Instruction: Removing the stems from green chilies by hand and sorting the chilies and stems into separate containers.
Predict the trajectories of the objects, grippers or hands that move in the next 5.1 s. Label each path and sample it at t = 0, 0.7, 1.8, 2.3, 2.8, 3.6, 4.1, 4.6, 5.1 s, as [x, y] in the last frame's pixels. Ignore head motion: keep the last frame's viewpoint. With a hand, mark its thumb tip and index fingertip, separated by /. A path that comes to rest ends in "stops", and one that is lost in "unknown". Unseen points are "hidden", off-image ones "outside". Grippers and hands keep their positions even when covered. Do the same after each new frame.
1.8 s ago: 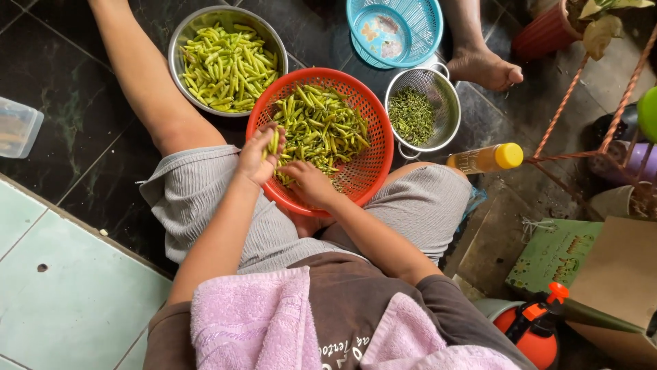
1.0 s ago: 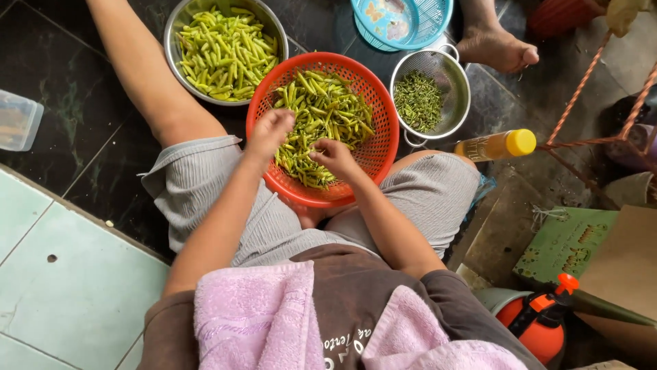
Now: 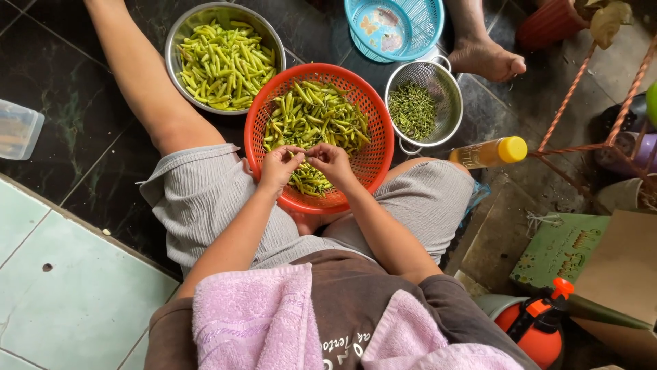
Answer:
handful of green chilies: [298, 153] [286, 154] [301, 166] [287, 157] [293, 159] [302, 160] stops
left hand: [306, 153]/[304, 147] [296, 146]/[295, 145] [311, 170]/[314, 162] [299, 151]/[298, 147] [306, 155]/[302, 153] [303, 152]/[302, 149] [308, 151]/[306, 147] [310, 156]/[308, 147] [308, 159]/[307, 153]

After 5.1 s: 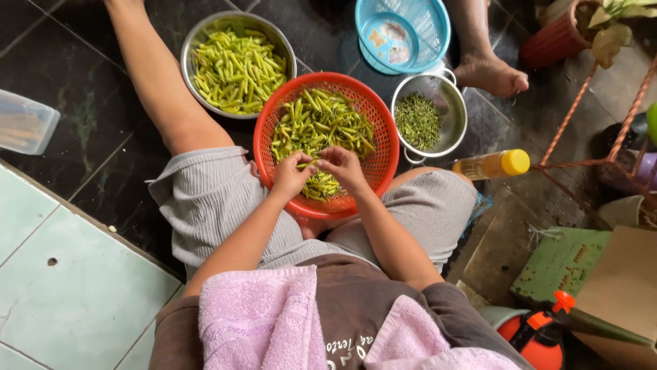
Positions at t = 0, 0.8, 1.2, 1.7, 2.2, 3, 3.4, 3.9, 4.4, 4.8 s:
handful of green chilies: [305, 165] [303, 166] [292, 162] [300, 163] [296, 169] [300, 165] [302, 168] [293, 171] [297, 162] [300, 166]
left hand: [314, 166]/[313, 160] [312, 166]/[313, 160] [299, 153]/[305, 146] [303, 152]/[307, 154] [301, 151]/[310, 154] [315, 164]/[314, 161] [321, 169]/[318, 168] [300, 153]/[306, 151] [309, 157]/[306, 155] [317, 165]/[314, 159]
right hand: [312, 164]/[317, 154] [324, 155]/[330, 166] [308, 177]/[314, 172] [318, 160]/[320, 160] [329, 176]/[322, 168] [318, 160]/[322, 157] [321, 158]/[322, 170] [307, 194]/[307, 181] [315, 177]/[313, 171] [320, 155]/[319, 159]

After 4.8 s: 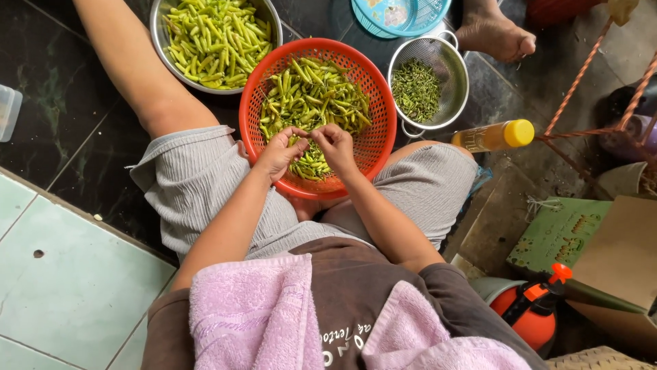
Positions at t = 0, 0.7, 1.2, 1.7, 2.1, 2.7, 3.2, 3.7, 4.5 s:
left hand: [309, 140]/[307, 134] [305, 129]/[311, 132] [302, 134]/[304, 131] [298, 131]/[299, 128] [314, 139]/[307, 132] [317, 150]/[317, 143] [298, 131]/[302, 125] [312, 139]/[307, 137] [310, 139]/[306, 135]
right hand: [312, 128]/[311, 134] [309, 138]/[312, 134] [322, 142]/[321, 138] [328, 165]/[323, 158] [316, 142]/[318, 134] [319, 135]/[317, 143] [317, 171]/[321, 172] [313, 139]/[314, 137] [310, 136]/[310, 139]

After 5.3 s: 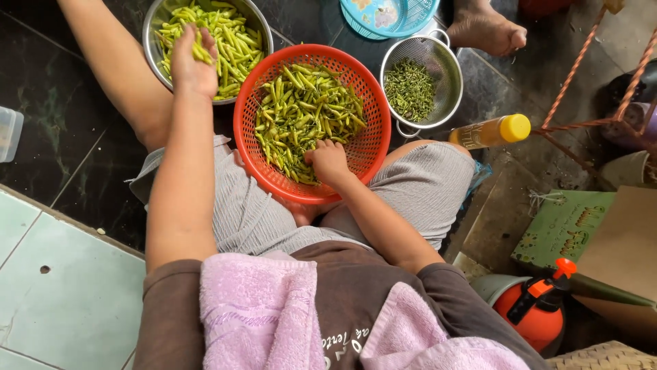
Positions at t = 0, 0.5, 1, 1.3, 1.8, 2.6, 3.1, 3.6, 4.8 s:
handful of green chilies: hidden hidden [297, 153] [295, 151] [298, 154] [286, 143] [285, 142] [279, 144] [290, 148]
left hand: [188, 26]/[192, 27] [313, 147]/[307, 133] [304, 158]/[303, 148] [302, 154]/[301, 146] [304, 155]/[305, 150] [299, 143]/[296, 138] [298, 138]/[294, 136] [283, 128]/[282, 129] [305, 151]/[301, 143]
right hand: [318, 162]/[307, 163] [308, 174]/[319, 165] [305, 146]/[304, 146] [304, 150]/[303, 143] [305, 151]/[304, 149] [299, 159]/[302, 155] [300, 145]/[301, 144] [289, 181]/[286, 168] [306, 143]/[307, 134]

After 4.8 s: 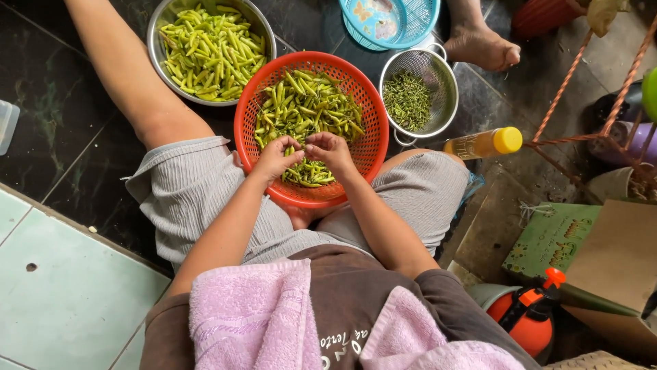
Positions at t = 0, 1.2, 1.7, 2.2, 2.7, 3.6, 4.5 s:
handful of green chilies: [291, 151] [280, 148] [283, 144] [278, 149] [248, 135] [295, 158] [286, 153]
left hand: [305, 154]/[302, 147] [285, 134]/[290, 131] [298, 137]/[295, 139] [284, 130]/[288, 134] [243, 116]/[250, 124] [309, 155]/[305, 150] [287, 136]/[288, 137]
right hand: [306, 146]/[307, 138] [290, 167]/[299, 160] [301, 147]/[303, 143] [291, 139]/[294, 142] [294, 175]/[278, 164] [320, 154]/[321, 157] [305, 164]/[304, 163]

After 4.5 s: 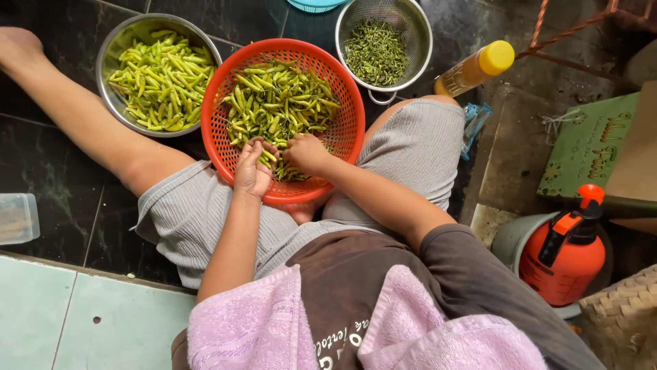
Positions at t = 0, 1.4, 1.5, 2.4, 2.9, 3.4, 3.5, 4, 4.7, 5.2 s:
handful of green chilies: hidden hidden hidden [272, 148] [279, 145] [259, 156] [260, 154] [264, 154] [252, 149] [260, 154]
left hand: [258, 140]/[260, 140] [216, 81]/[203, 74] [264, 122]/[258, 116] [288, 142]/[282, 136] [289, 143]/[290, 135] [254, 143]/[257, 140] [254, 144]/[260, 143] [273, 145]/[271, 145] [253, 137]/[256, 140] [255, 137]/[260, 139]
right hand: [290, 159]/[288, 158] [287, 141]/[286, 135] [285, 134]/[286, 128] [289, 142]/[290, 141] [292, 125]/[293, 132] [281, 157]/[276, 152] [282, 155]/[273, 150] [274, 156]/[278, 148] [277, 159]/[283, 162] [291, 167]/[294, 160]

